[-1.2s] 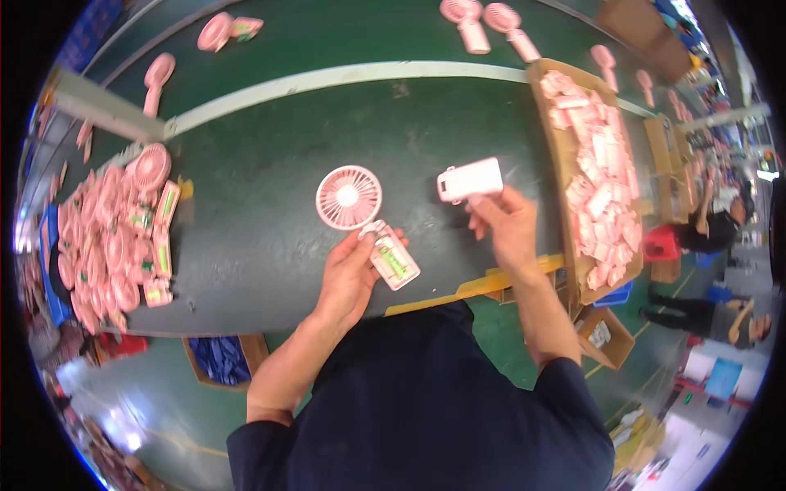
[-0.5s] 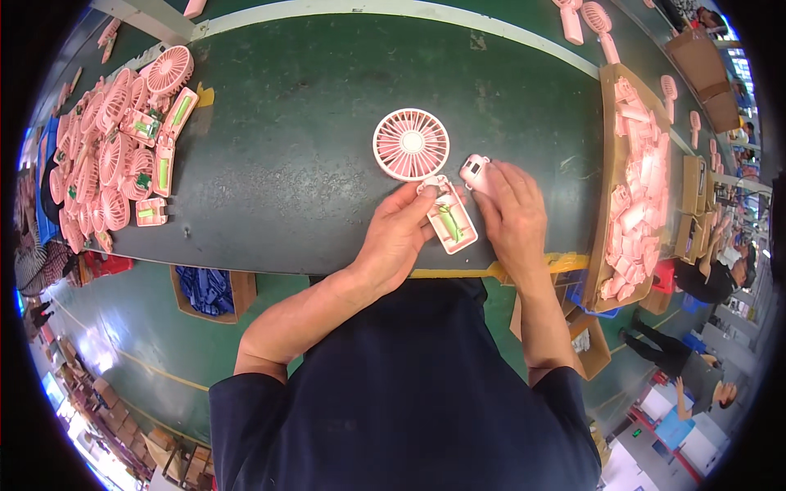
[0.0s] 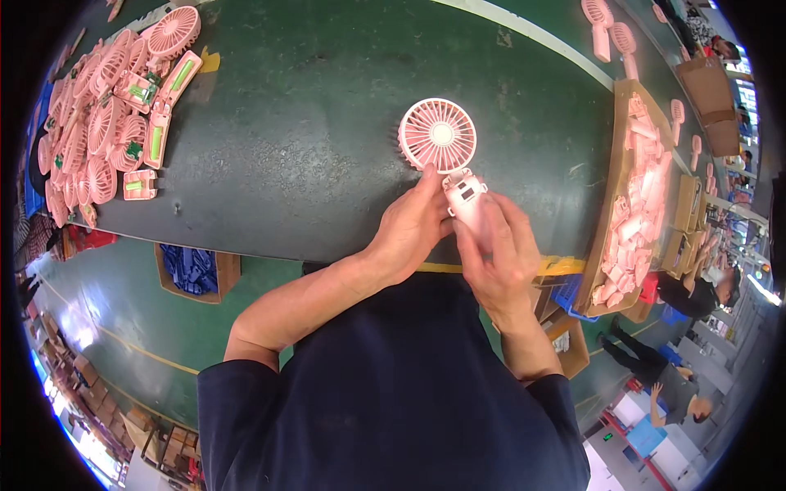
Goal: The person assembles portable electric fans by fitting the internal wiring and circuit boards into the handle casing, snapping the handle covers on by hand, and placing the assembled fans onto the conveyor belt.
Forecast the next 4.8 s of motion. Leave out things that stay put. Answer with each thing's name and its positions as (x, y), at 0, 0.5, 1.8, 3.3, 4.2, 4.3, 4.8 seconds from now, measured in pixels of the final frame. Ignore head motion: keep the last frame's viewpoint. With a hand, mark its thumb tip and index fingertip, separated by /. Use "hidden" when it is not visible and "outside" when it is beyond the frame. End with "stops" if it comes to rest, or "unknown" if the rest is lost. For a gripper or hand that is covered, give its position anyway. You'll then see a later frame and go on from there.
pink handheld fan: (447, 160) (449, 161) (460, 181) (476, 204) (472, 118) (479, 123) (491, 111)
pink handle cover: (468, 203) (469, 203) (468, 234) hidden (433, 149) (439, 150) (449, 143)
left hand: (423, 162)/(471, 172) (423, 162)/(473, 171) (450, 203)/(471, 198) (458, 233)/(456, 204) outside outside outside
right hand: (465, 224)/(489, 199) (466, 210)/(485, 188) (462, 235)/(450, 237) (462, 224)/(481, 182) (480, 132)/(487, 100) (484, 136)/(491, 103) (500, 114)/(495, 95)

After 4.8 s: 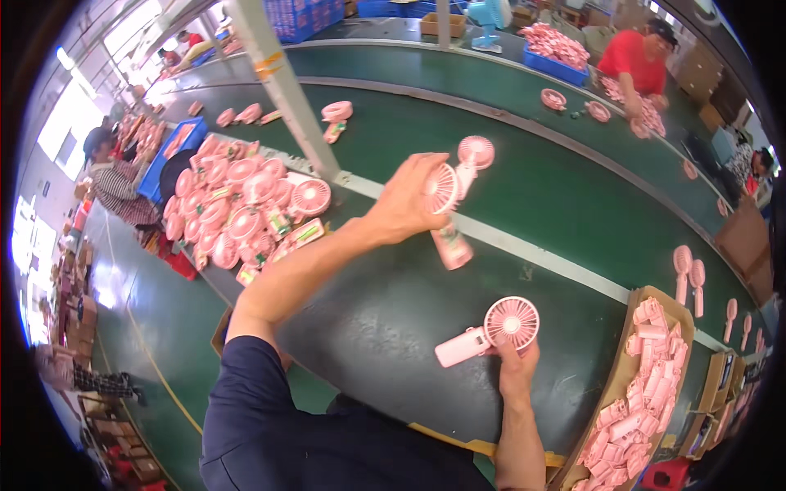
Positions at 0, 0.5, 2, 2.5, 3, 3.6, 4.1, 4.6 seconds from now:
pink handheld fan: (499, 330) (509, 331) (502, 333) (473, 352) (473, 365) (487, 363) (459, 365) (447, 364)
pink handle cover: (462, 349) (469, 350) (464, 349) (443, 369) hidden hidden (396, 298) (396, 298)
pink fan with open handle: (445, 209) (335, 234) stops
pink fan with open handle: (335, 118) (335, 118) (286, 229) (299, 246) stops
left hand: (444, 218)/(444, 156) (382, 184)/(374, 151) (273, 231)/(261, 227) (449, 387)/(450, 337) (450, 378)/(453, 357) (463, 387)/(459, 340) (436, 373)/(449, 368) (440, 376)/(453, 382)
right hand: (502, 333)/(506, 318) (514, 334)/(516, 320) (504, 338)/(510, 320) (469, 360)/(481, 339) (459, 374)/(479, 347) (482, 369)/(492, 352) (467, 365)/(465, 350) (446, 388)/(451, 381)

